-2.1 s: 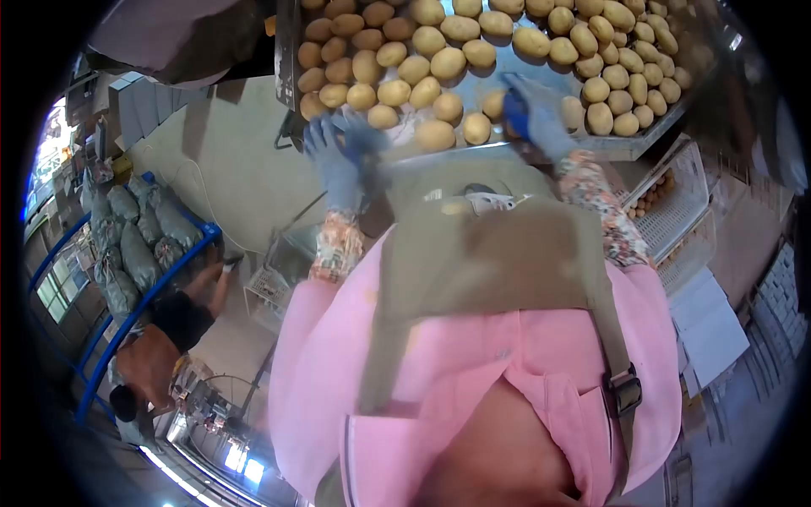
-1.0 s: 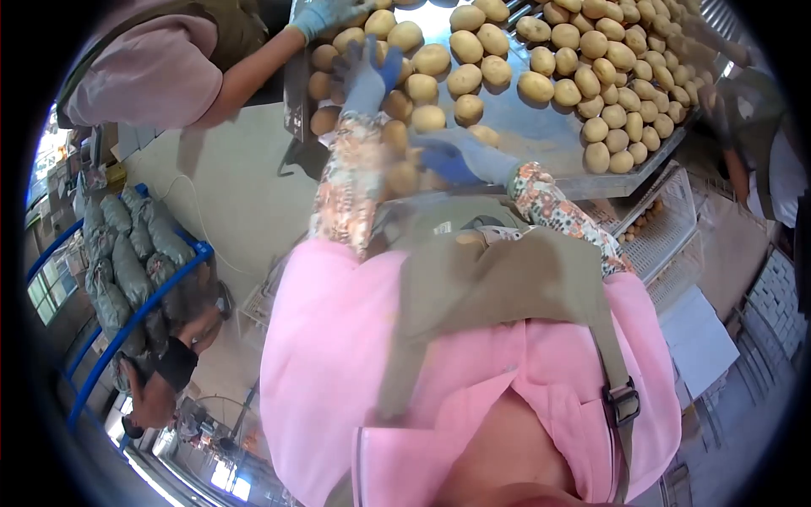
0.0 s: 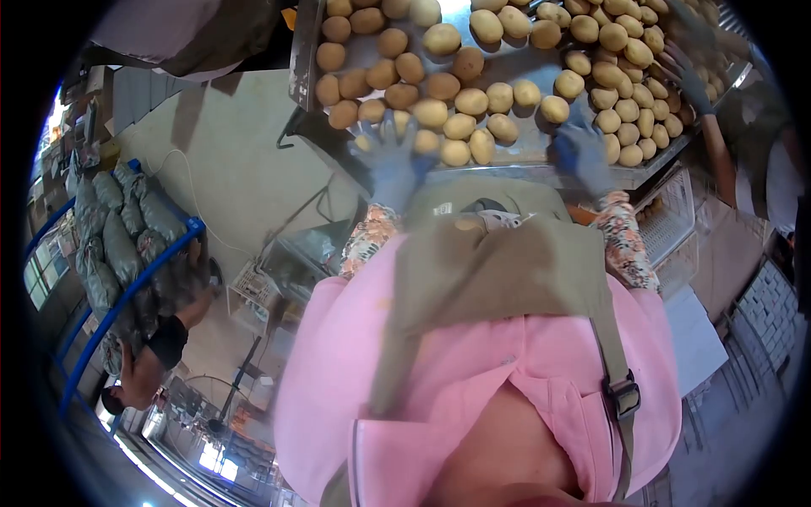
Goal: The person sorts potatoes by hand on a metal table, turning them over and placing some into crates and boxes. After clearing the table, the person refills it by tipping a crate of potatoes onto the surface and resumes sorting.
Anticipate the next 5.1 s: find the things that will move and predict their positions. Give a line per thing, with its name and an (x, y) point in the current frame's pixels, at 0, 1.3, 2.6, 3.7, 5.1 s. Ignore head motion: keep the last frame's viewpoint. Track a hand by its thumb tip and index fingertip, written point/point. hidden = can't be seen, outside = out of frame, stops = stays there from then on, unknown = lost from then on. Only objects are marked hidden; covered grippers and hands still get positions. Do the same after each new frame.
oval yellow potato: (555, 109) (554, 139) (551, 144) hidden hidden
large yellow potato: hidden hidden hidden (545, 45) (573, 127)
right hand: (560, 147)/(559, 127) (554, 143)/(552, 128) (557, 143)/(543, 121) (522, 84)/(521, 67) (550, 136)/(583, 102)

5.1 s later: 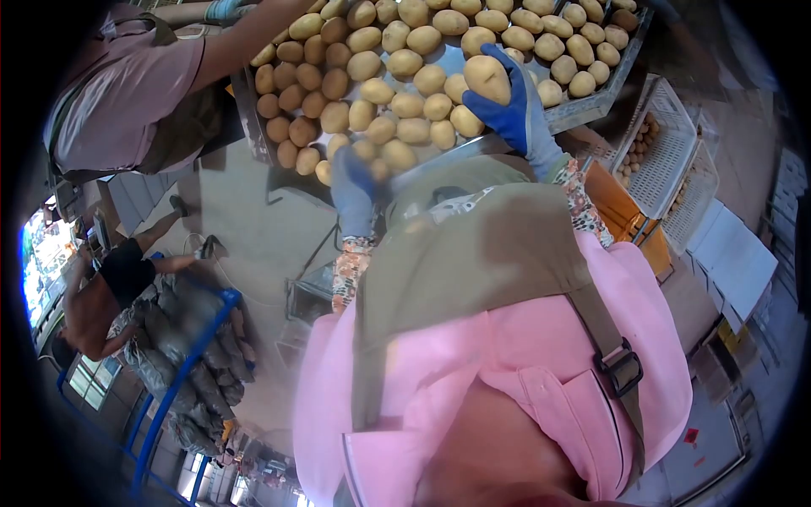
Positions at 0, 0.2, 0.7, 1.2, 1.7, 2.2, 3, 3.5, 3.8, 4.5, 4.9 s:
large yellow potato: (487, 79) (517, 92) hidden hidden hidden hidden hidden hidden hidden hidden hidden
left hand: (363, 160)/(349, 147) (330, 153)/(315, 141) (390, 130)/(350, 105) (330, 180)/(307, 173) (346, 132)/(334, 119) (335, 181)/(309, 176) (314, 113)/(284, 105) (339, 184)/(311, 175) (337, 131)/(303, 122) (328, 164)/(302, 153) (376, 175)/(357, 154)
right hand: (465, 98)/(486, 50) (497, 109)/(514, 68) (558, 123)/(562, 109) (424, 105)/(411, 79) (367, 173)/(354, 152) (451, 144)/(434, 133) (375, 173)/(364, 171) (457, 137)/(441, 133) (397, 165)/(388, 166) (482, 29)/(491, 2) (474, 31)/(489, 21)

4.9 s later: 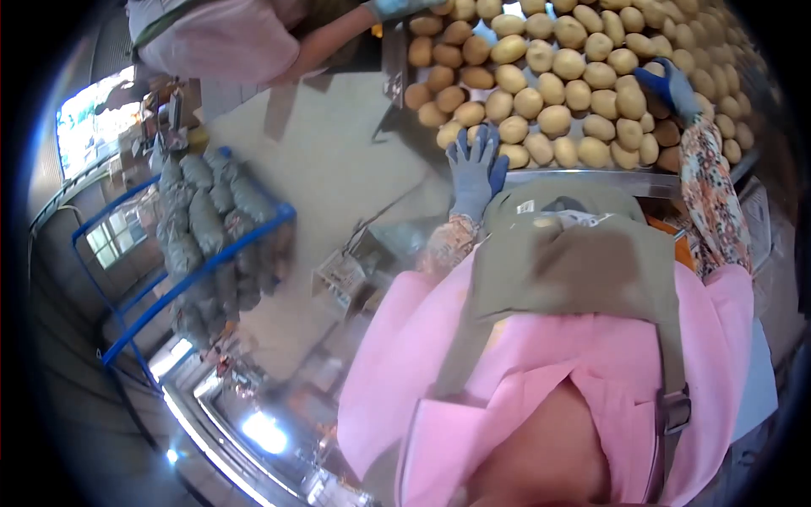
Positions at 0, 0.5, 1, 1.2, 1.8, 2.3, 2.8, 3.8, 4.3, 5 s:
oval tan potato: (653, 72) (653, 120) (647, 133) (633, 135) hidden hidden hidden hidden hidden hidden
oval yellow potato: hidden hidden hidden hidden (581, 53) (577, 52) (578, 129) (543, 197) (545, 130) hidden
left hand: (502, 161)/(494, 133) (553, 99)/(557, 75) (542, 68)/(525, 62) (540, 96)/(520, 80) (532, 145)/(524, 120) (534, 140)/(522, 115) (587, 137)/(578, 95) (556, 207)/(551, 175) (564, 158)/(555, 137) (554, 174)/(536, 149)
right hand: (637, 72)/(650, 68) (667, 121)/(645, 103) (637, 146)/(641, 117) (611, 141)/(643, 117) (585, 58)/(587, 40) (585, 69)/(584, 44) (582, 165)/(589, 127) (659, 267)/(672, 249) (696, 198)/(697, 188) (635, 28)/(625, 6)

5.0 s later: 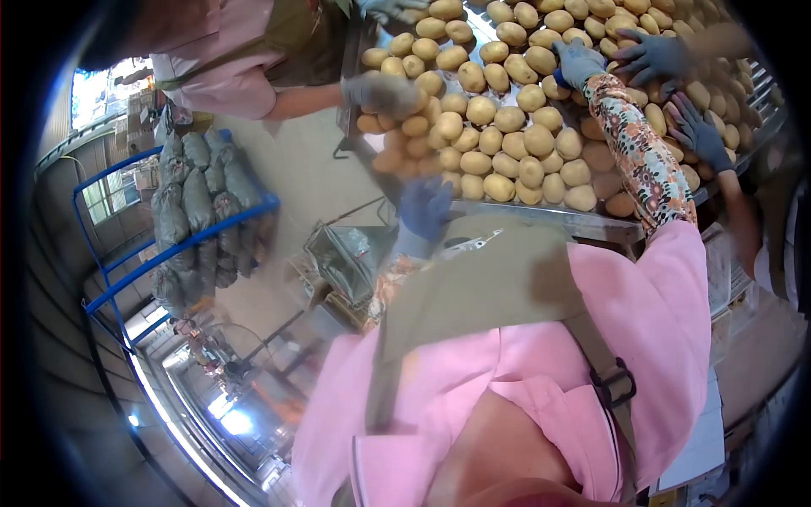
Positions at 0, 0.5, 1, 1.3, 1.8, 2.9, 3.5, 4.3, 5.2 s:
round yellow potato: (556, 86) (559, 94) (524, 167) (506, 177) (515, 175) hidden hidden hidden hidden
left hand: (449, 203)/(439, 181) (446, 182)/(443, 164) (407, 160)/(390, 144) (408, 152)/(392, 133) (432, 156)/(414, 130) (399, 152)/(382, 133) (394, 174)/(373, 154) (400, 144)/(373, 128) (413, 132)/(396, 110)
right hand: (562, 69)/(559, 47) (561, 90)/(559, 85) (501, 185)/(500, 165) (489, 192)/(487, 176) (510, 175)/(508, 155) (427, 200)/(424, 183) (457, 192)/(452, 201) (463, 184)/(465, 176) (439, 173)/(432, 172)

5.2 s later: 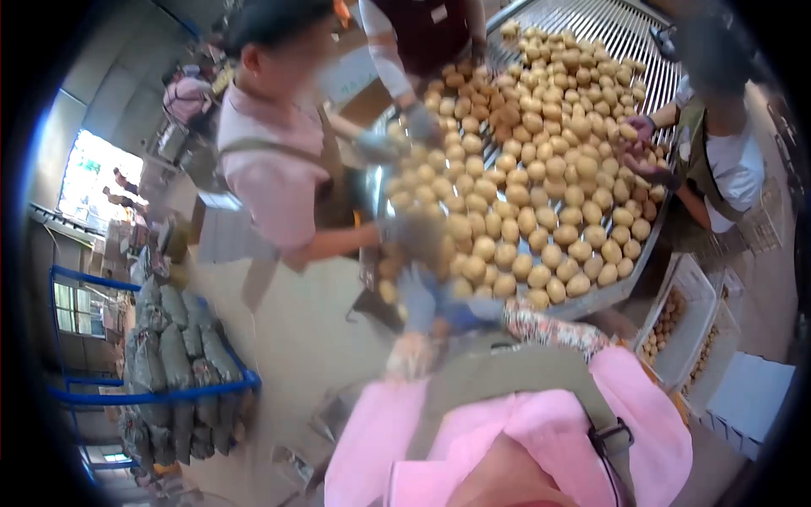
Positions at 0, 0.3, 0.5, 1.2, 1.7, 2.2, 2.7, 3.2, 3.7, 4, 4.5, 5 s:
left hand: (433, 277)/(416, 260) (435, 319)/(421, 304) (411, 314)/(391, 302) (423, 298)/(404, 291) (397, 308)/(397, 303) (411, 330)/(427, 328) (435, 359)/(435, 364) (429, 369)/(422, 369) (436, 372)/(430, 375) (414, 344)/(397, 348) (408, 357)/(412, 361) (412, 367)/(411, 366)
right hand: (457, 314)/(449, 316) (524, 296)/(510, 286) (491, 319)/(477, 311) (513, 309)/(504, 300) (485, 157)/(476, 146) (480, 211)/(480, 214) (536, 311)/(520, 300) (532, 310)/(517, 296) (525, 310)/(520, 299) (481, 350)/(474, 338) (448, 342)/(435, 327) (449, 343)/(441, 332)

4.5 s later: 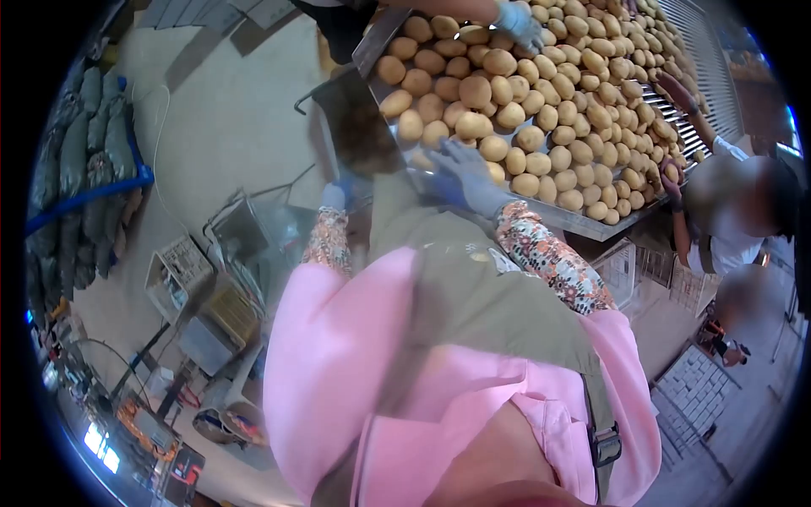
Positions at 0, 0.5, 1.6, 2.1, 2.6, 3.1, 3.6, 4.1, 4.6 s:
blemished yellow potato: hidden hidden (443, 102) (469, 105) (517, 152) (568, 243) hidden hidden hidden
left hand: (348, 178)/(349, 185) (348, 192)/(345, 190) (361, 178)/(354, 184) (359, 180)/(353, 189) (355, 183)/(348, 189) (346, 174)/(339, 180) (330, 167)/(335, 176) (335, 176)/(334, 185) (325, 175)/(327, 189)
right hand: (437, 178)/(430, 154) (428, 180)/(421, 164) (440, 115)/(440, 88) (464, 117)/(462, 93) (525, 146)/(518, 134) (571, 249)/(568, 242) (397, 164)/(387, 146) (456, 139)/(449, 110) (433, 62)/(427, 46)

